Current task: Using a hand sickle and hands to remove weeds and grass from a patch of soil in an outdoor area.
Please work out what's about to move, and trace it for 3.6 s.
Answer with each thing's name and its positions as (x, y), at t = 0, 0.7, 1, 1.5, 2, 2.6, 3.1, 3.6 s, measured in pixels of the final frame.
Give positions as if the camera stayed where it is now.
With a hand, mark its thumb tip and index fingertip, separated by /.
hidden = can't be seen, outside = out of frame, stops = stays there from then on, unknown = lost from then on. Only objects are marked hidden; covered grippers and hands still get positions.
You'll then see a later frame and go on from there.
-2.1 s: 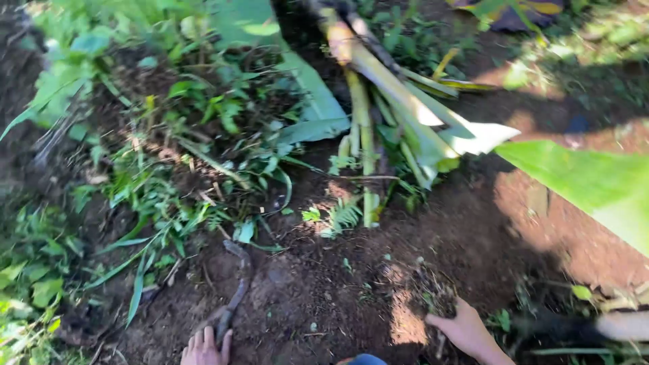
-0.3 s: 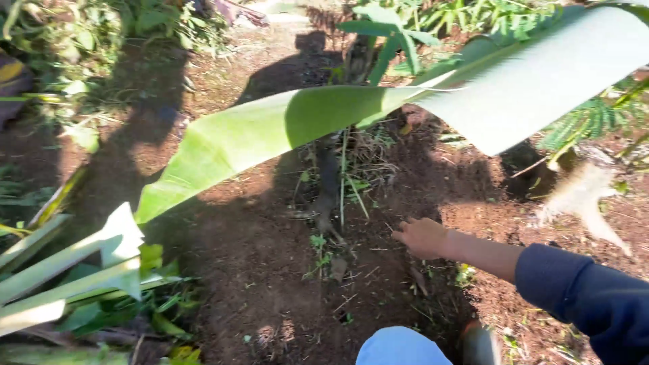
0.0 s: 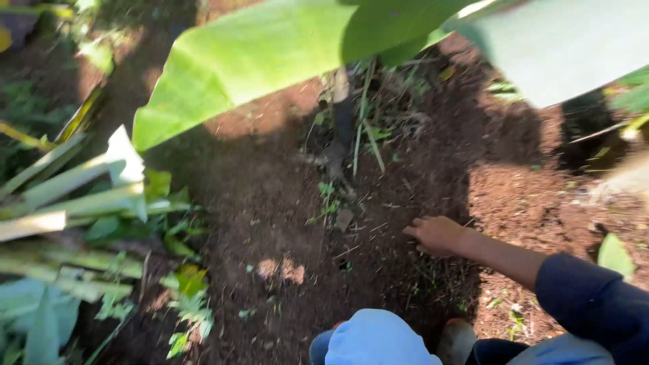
curved hand sickle: hidden outside (295, 315) (313, 338) (312, 337) (312, 337) (306, 338) (219, 345)
small brown stone: (345, 218) (342, 225) (370, 276) (373, 297) stops
small green weed sprigs: (327, 201) (327, 201) (327, 201) (327, 201) (320, 196) (329, 235) (321, 253) (323, 248)
right hand: (418, 248)/(406, 229) (350, 226)/(339, 215) (344, 238)/(352, 221) (328, 174)/(323, 174) (331, 194)/(327, 199) (344, 231)/(329, 230) (330, 252)/(321, 249) (332, 248)/(325, 243)

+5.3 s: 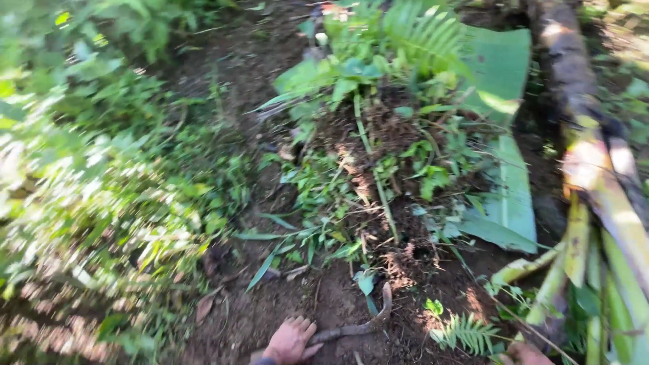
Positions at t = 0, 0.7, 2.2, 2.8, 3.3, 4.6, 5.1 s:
curved hand sickle: (353, 330) outside (128, 353) outside outside (197, 342) (202, 345)
small green weed sprigs: (510, 350) (404, 247) hidden hidden hidden hidden hidden
left hand: (322, 343)/(311, 331) outside outside outside outside outside outside
right hand: (491, 345)/(499, 342) (412, 269)/(419, 264) (286, 230)/(281, 220) (250, 248)/(231, 239) (288, 240)/(279, 226) (268, 295)/(270, 287) (268, 300)/(265, 290)

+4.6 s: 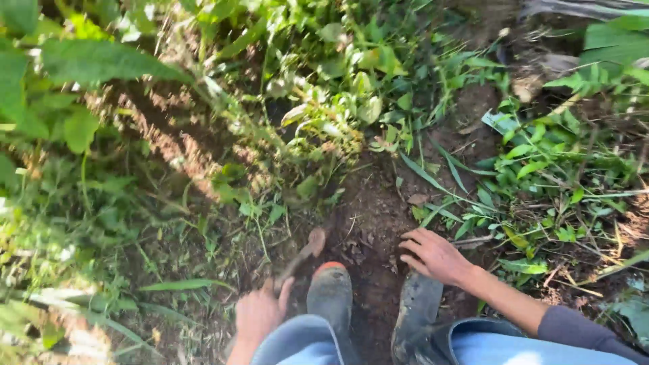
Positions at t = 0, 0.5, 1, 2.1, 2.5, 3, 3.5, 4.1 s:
curved hand sickle: (302, 255) (304, 259) (302, 257) (300, 213) (303, 204) (295, 205) (295, 204) (294, 275)
left hand: (294, 282)/(276, 295) (292, 288)/(274, 300) (297, 283)/(280, 299) (295, 247)/(287, 272) (297, 242)/(287, 256) (290, 241)/(283, 263) (282, 264)/(283, 257) (288, 318)/(279, 333)
right hand: (401, 261)/(400, 249) (397, 266)/(397, 252) (406, 263)/(400, 254) (407, 262)/(401, 253) (407, 263)/(402, 254) (408, 261)/(403, 253) (405, 263)/(401, 252) (343, 203)/(322, 193)

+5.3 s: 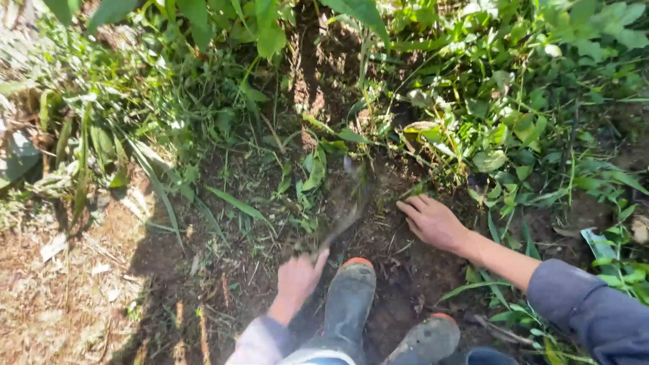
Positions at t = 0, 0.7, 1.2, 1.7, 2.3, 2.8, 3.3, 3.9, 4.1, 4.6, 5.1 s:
curved hand sickle: (349, 218) (302, 242) (328, 218) (291, 196) (276, 204) (245, 139) (189, 216) (277, 217) (185, 207) (280, 202) (239, 188)
bunch of long grass blades and leafy weeds: hidden hidden hidden hidden hidden hidden (237, 198) (289, 207) (286, 208) (316, 220) (326, 227)
left hand: (327, 256)/(308, 271) (295, 268)/(288, 289) (305, 267)/(297, 281) (290, 244)/(277, 237) (274, 257)/(259, 246) (246, 186)/(236, 170) (213, 249)/(198, 249) (275, 266)/(264, 259) (215, 242)/(197, 240) (283, 253)/(268, 241) (254, 232)/(239, 222)
right hand: (408, 216)/(400, 202) (422, 206)/(415, 187) (405, 196)/(404, 187) (353, 244)/(353, 198) (316, 229)/(303, 216) (350, 201)/(341, 191) (328, 204)/(301, 180) (335, 211)/(318, 205) (338, 211)/(325, 206) (342, 213)/(324, 210) (332, 206)/(323, 201)

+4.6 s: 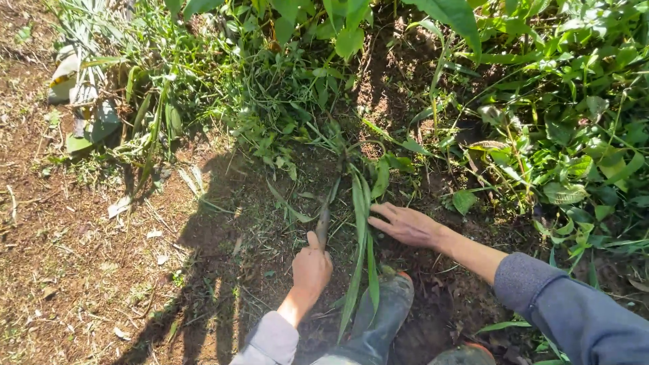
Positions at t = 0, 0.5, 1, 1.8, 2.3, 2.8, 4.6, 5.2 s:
curved hand sickle: (328, 205) (292, 185) (354, 218) (357, 215) (344, 196) (355, 217) hidden (509, 232)
bunch of long grass blades and leafy weeds: (362, 228) (372, 238) (390, 257) (390, 228) (387, 200) (393, 241) outside outside
left hand: (324, 255)/(311, 241) (300, 230)/(287, 217) (339, 260)/(335, 250) (337, 253)/(336, 235) (330, 239)/(326, 235) (335, 249)/(333, 237) unknown
right hand: (390, 226)/(371, 219) (381, 217)/(373, 210) (417, 253)/(412, 245) (422, 242)/(421, 221) (406, 222)/(404, 183) (426, 237)/(406, 225) outside outside

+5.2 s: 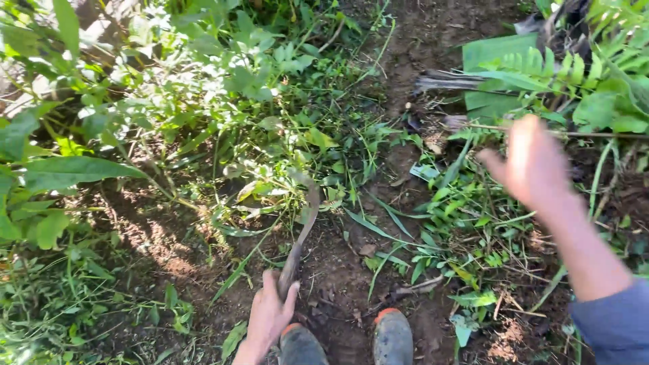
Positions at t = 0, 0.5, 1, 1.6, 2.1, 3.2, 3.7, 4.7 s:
curved hand sickle: (303, 233) (323, 124) (280, 233) (322, 150) (306, 206) (288, 198) (285, 154) (326, 235)
tuft of thin-stemmed weeds: hidden hidden hidden hidden (347, 157) (347, 157) (347, 157) (386, 171)
left hand: (297, 281)/(285, 278) (320, 155)/(305, 170) (279, 284)/(276, 306) (319, 177)/(317, 202) (304, 255)/(299, 275) (295, 259)/(300, 277) (293, 204)/(296, 226) (319, 285)/(311, 311)
right hand: (486, 152)/(506, 131) (417, 214)/(422, 195) (376, 198)/(373, 178) (384, 264)/(368, 238) (372, 233)/(362, 205) (328, 184)/(336, 189) (340, 148)/(329, 123) (408, 191)/(407, 196)

